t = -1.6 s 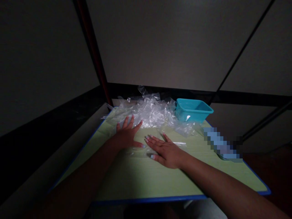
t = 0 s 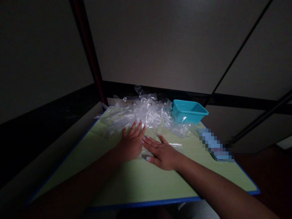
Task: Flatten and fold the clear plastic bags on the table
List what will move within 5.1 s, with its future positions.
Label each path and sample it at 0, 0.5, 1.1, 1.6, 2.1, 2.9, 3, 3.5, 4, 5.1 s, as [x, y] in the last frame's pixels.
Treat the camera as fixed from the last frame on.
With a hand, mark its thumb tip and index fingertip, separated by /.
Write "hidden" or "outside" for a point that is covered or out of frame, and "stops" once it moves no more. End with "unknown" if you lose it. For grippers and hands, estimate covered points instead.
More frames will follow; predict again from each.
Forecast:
clear plastic bag: [148, 150] [148, 151] [148, 152] [153, 150] [155, 150] [155, 150] [155, 150] [156, 151] [155, 151] [159, 150]
left hand: [139, 143]/[145, 127] [136, 144]/[142, 131] [139, 136]/[142, 124] [145, 141]/[147, 139] [148, 140]/[145, 144] [150, 143]/[150, 142] [151, 146]/[152, 141] [150, 149]/[156, 145] stops
right hand: [147, 160]/[141, 143] [147, 160]/[142, 143] [150, 165]/[144, 143] [166, 141]/[162, 132] [173, 143]/[175, 139] [177, 144]/[175, 141] [176, 143]/[175, 141] [177, 144]/[178, 141] [176, 144]/[177, 141] [199, 120]/[198, 120]

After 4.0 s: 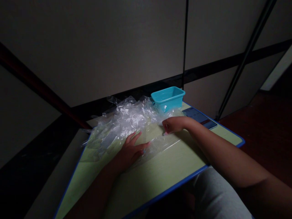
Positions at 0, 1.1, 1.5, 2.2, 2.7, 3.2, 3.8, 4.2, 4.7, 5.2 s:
clear plastic bag: [150, 150] [153, 147] [151, 149] [152, 148] [152, 149] [152, 145] [153, 145] [153, 145] [153, 145] [150, 146]
right hand: [167, 134]/[167, 132] [178, 103]/[180, 102] [160, 119]/[163, 121] [170, 133]/[171, 132] [168, 137]/[171, 137] [165, 129]/[169, 131] [161, 128]/[167, 131] [164, 126]/[167, 129] [158, 122]/[163, 125] [150, 122]/[159, 127]

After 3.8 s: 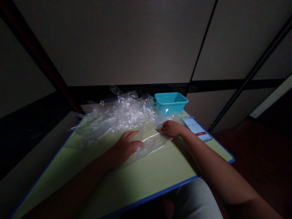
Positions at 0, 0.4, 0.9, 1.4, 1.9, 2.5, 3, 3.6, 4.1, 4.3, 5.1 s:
clear plastic bag: [146, 145] [147, 145] [147, 145] [145, 145] [141, 146] [140, 148] [141, 149] [142, 150] [133, 151] stops
right hand: [158, 130]/[163, 134] [161, 129]/[163, 132] [157, 124]/[161, 128] [151, 121]/[158, 129] [145, 122]/[147, 129] [142, 138]/[145, 140] [160, 128]/[148, 140] [147, 148]/[147, 139] [137, 142]/[135, 136] [137, 139]/[134, 137] [136, 155]/[140, 132]

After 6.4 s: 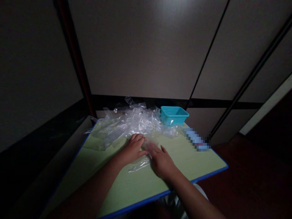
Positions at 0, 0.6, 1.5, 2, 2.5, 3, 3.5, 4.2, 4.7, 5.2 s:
left hand: [146, 152]/[146, 143] [146, 152]/[148, 138] [140, 150]/[139, 149] [137, 153]/[143, 139] [138, 139]/[139, 141] [140, 153]/[141, 143] [135, 159]/[140, 147] [147, 146]/[147, 137] [151, 159]/[148, 142] [151, 161]/[147, 142]
right hand: [154, 160]/[145, 144] [154, 160]/[146, 146] [154, 160]/[146, 144] [154, 160]/[146, 145] [154, 160]/[144, 146] [155, 160]/[146, 144] [156, 160]/[147, 143] [155, 160]/[148, 146] [155, 160]/[150, 145] [158, 164]/[153, 146]

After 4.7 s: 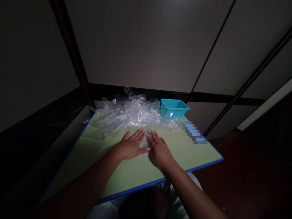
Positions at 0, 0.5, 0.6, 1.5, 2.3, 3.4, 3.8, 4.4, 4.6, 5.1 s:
right hand: [152, 151]/[148, 136] [155, 154]/[151, 137] [156, 156]/[150, 139] [152, 165]/[153, 150] [149, 162]/[153, 147] [149, 159]/[153, 142] [149, 158]/[153, 143] [149, 161]/[154, 143] [150, 162]/[154, 145] [151, 160]/[155, 146]

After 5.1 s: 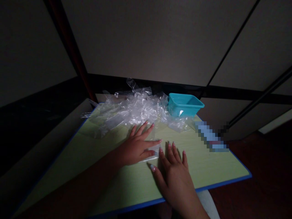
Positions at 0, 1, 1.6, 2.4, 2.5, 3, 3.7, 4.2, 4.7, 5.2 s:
left hand: [155, 153]/[160, 141] [151, 154]/[155, 136] [128, 120]/[133, 110] [134, 122]/[139, 113] [134, 122]/[138, 114] [131, 121]/[137, 113] [128, 118]/[134, 113] [145, 134]/[140, 116] [145, 149]/[144, 129] [145, 148]/[141, 128]
right hand: [153, 168]/[159, 150] [155, 166]/[162, 146] [145, 150]/[141, 129] [146, 144]/[142, 127] [143, 146]/[138, 129] [138, 168]/[128, 147] [145, 158]/[137, 136] [155, 137]/[149, 122] [154, 141]/[150, 125] [148, 158]/[145, 133]

